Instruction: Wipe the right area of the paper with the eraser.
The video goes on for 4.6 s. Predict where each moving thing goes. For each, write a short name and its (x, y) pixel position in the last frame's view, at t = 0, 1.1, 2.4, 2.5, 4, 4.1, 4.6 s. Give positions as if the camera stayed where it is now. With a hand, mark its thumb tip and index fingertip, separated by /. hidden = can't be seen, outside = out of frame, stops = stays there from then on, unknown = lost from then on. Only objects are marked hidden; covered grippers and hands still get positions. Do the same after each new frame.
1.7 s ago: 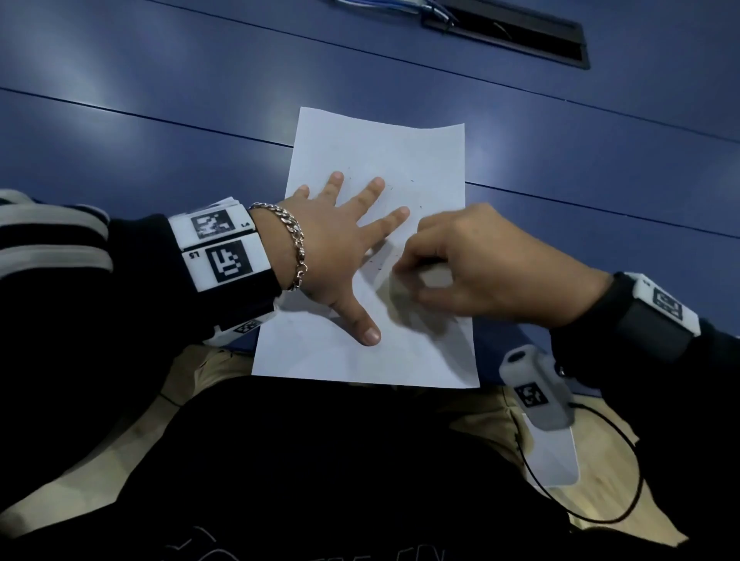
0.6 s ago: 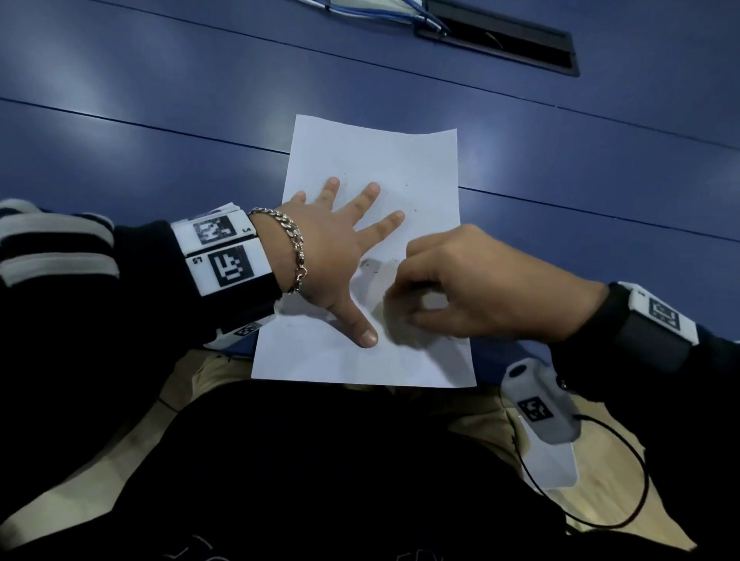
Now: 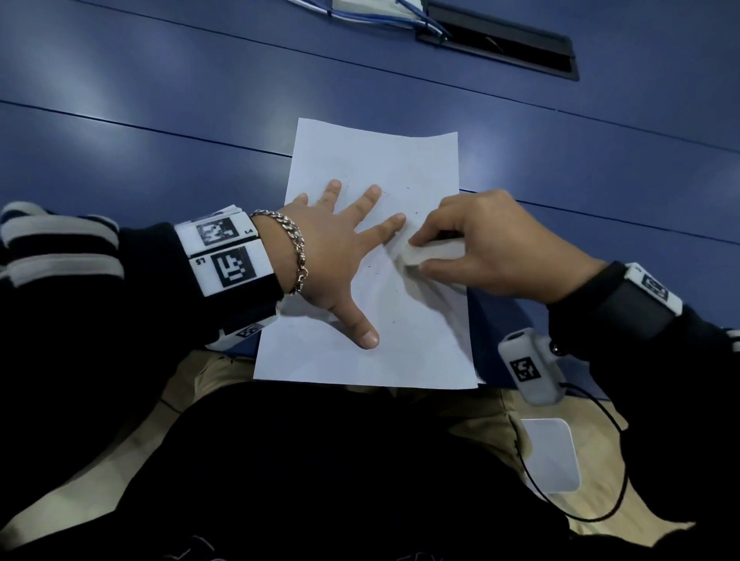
white block eraser: (431, 252) (425, 299) (422, 262) (409, 248) (399, 253) (401, 259) (402, 288)
left hand: (376, 348)/(402, 211) (374, 341)/(407, 211) (341, 339)/(385, 210) (340, 339)/(385, 208) stops
right hand: (418, 267)/(413, 246) (417, 313)/(411, 301) (416, 276)/(403, 256) (402, 265)/(389, 242) (382, 270)/(384, 256) (383, 272)/(386, 259) (393, 307)/(388, 288)

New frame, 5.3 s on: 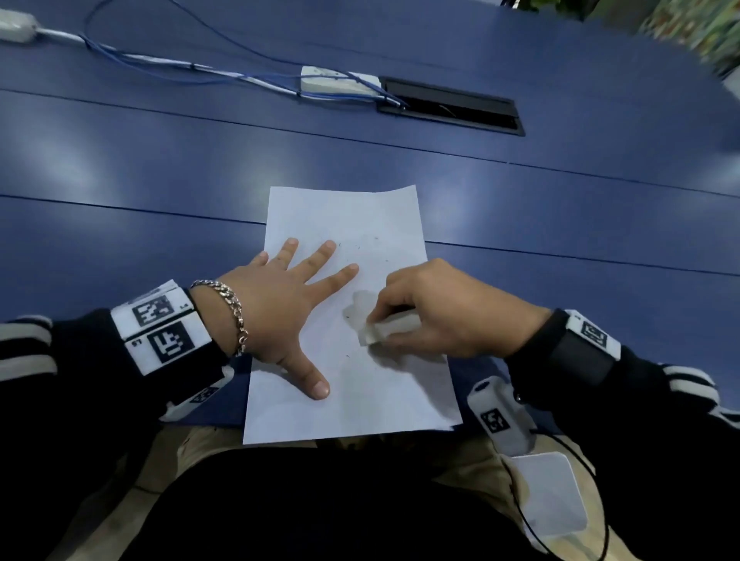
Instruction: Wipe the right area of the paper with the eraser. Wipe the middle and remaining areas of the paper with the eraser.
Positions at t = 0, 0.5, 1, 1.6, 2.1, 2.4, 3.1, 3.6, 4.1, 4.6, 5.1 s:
white sheet of paper: (347, 303) (347, 303) (347, 303) (322, 282) (312, 288) (304, 284) stops
white block eraser: (388, 327) (402, 285) (446, 295) (443, 317) (442, 312) (407, 293) (405, 292) (395, 341) (397, 312) (389, 354) (406, 326)
left hand: (323, 401)/(356, 263) (326, 400)/(356, 261) (326, 397)/(354, 258) (310, 372)/(340, 258) (339, 365)/(367, 255) (345, 376)/(376, 263) (346, 376)/(376, 263) (348, 375)/(376, 263) (347, 376)/(376, 263) (348, 377)/(375, 264) (352, 375)/(372, 252)
right hand: (375, 342)/(374, 327) (400, 284)/(385, 272) (460, 275)/(419, 279) (448, 299)/(428, 301) (425, 325)/(420, 305) (394, 303)/(399, 287) (390, 302)/(385, 283) (383, 357)/(372, 340) (380, 325)/(373, 305) (385, 369)/(373, 356) (397, 336)/(384, 316)

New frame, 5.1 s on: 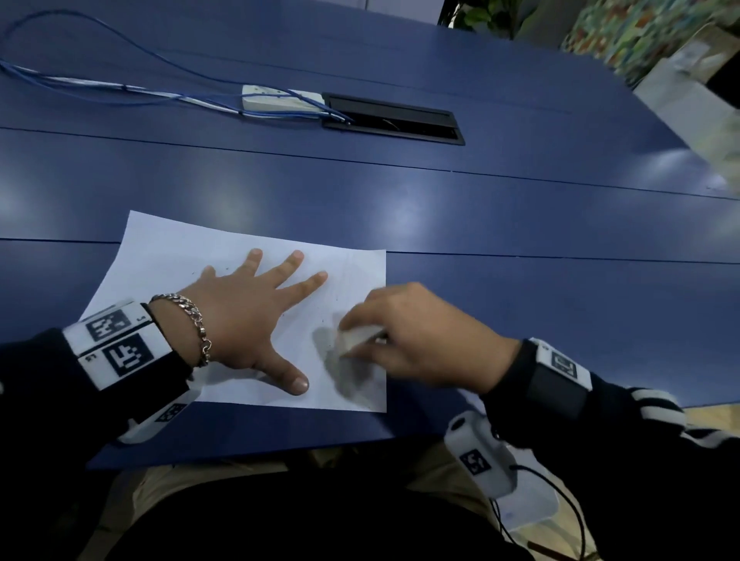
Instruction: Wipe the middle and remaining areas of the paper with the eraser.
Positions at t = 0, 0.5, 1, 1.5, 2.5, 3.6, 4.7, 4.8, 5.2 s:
white sheet of paper: (245, 304) (235, 353) (240, 355) (240, 355) (240, 355) (240, 355) (232, 310) stops
white block eraser: (361, 338) (370, 357) (343, 342) (357, 304) (367, 282) (361, 296) (342, 364) (344, 322) (344, 327)
left hand: (310, 393)/(324, 267) (317, 401)/(317, 286) (318, 419)/(321, 281) (321, 423)/(320, 281) (317, 427)/(325, 282) (323, 429)/(327, 287) (306, 409)/(316, 277) stops
right hand: (352, 349)/(339, 330) (353, 375)/(348, 349) (332, 357)/(334, 344) (346, 314)/(349, 307) (356, 291)/(354, 283) (347, 307)/(344, 293) (331, 383)/(321, 371) (329, 344)/(325, 325) (329, 345)/(325, 328)

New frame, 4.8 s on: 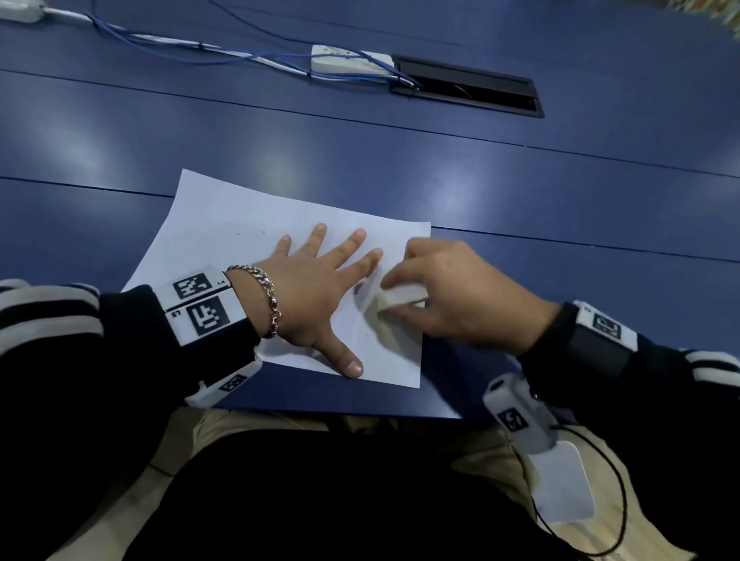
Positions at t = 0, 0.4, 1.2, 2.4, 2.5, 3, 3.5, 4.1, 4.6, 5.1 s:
white sheet of paper: (294, 273) (294, 273) (294, 273) (291, 315) (288, 312) (279, 324) (277, 337) stops
white block eraser: (404, 296) (402, 301) (437, 291) (392, 352) (404, 307) (441, 293) (414, 280) (413, 279) (406, 299) (410, 282)
left hand: (359, 376)/(376, 248) (359, 378)/(376, 248) (359, 382)/(376, 249) (351, 398)/(372, 253) (352, 398)/(373, 254) (370, 387)/(371, 263) (372, 377)/(383, 265) stops
right hand: (387, 316)/(383, 297) (387, 317)/(383, 300) (418, 301)/(416, 281) (389, 376)/(380, 360) (393, 324)/(386, 307) (425, 304)/(425, 283) (397, 290)/(398, 276) (403, 291)/(394, 278) (399, 310)/(390, 302) (394, 291)/(395, 282)

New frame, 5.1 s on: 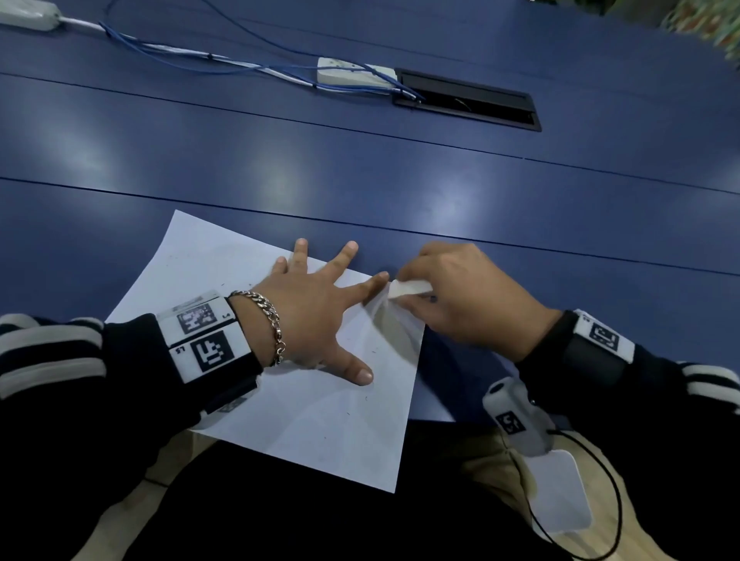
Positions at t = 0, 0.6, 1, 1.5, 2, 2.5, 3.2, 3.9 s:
white sheet of paper: (279, 339) (279, 339) (279, 339) (293, 326) (293, 323) (293, 313) stops
white block eraser: (412, 288) (408, 298) (476, 297) (447, 307) (416, 277) (442, 288) (429, 275) (425, 285)
left hand: (374, 379)/(386, 271) (373, 382)/(382, 265) (315, 391)/(341, 281) (359, 368)/(370, 277) (383, 375)/(375, 264) (382, 363)/(373, 255) (371, 387)/(392, 258) (371, 388)/(392, 258)
right hand: (396, 296)/(397, 288) (396, 306)/(386, 288) (484, 307)/(464, 295) (431, 315)/(428, 295) (404, 284)/(411, 276) (429, 296)/(427, 279) (418, 283)/(414, 271) (417, 294)/(412, 286)

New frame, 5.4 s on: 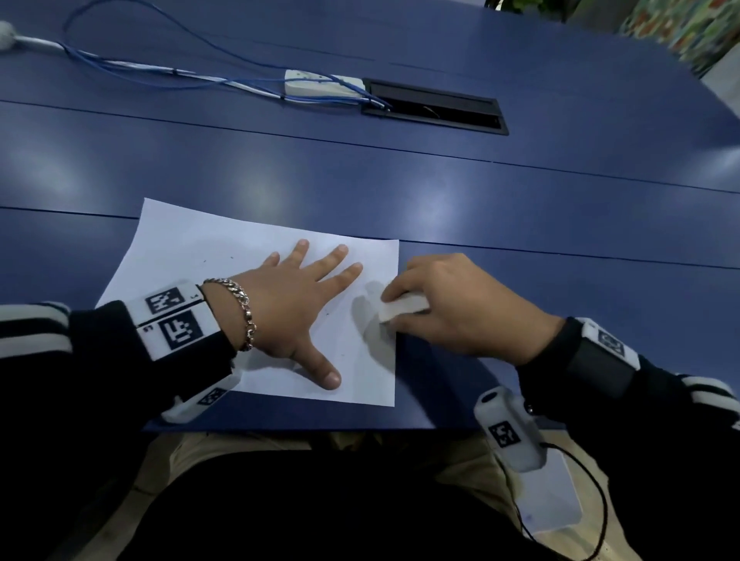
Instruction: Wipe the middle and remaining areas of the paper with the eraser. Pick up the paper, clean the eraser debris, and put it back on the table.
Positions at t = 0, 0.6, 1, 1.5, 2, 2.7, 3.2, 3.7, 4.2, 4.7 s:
white block eraser: (404, 307) (386, 304) (381, 302) (376, 357) (381, 285) (388, 265) (410, 271) (423, 237) (480, 295) (516, 308)
left hand: (336, 388)/(356, 262) (334, 389)/(358, 256) (335, 389)/(357, 257) (335, 393)/(356, 258) (336, 392)/(355, 257) (333, 391)/(354, 255) (331, 394)/(360, 254) (341, 365)/(350, 229) (141, 271)/(134, 242) (144, 284)/(124, 248)
right hand: (391, 320)/(383, 300) (379, 320)/(373, 308) (370, 321)/(368, 309) (374, 373)/(364, 360) (374, 300)/(373, 288) (382, 269)/(386, 262) (396, 277)/(397, 261) (411, 241)/(414, 234) (467, 293)/(471, 272) (415, 316)/(419, 305)

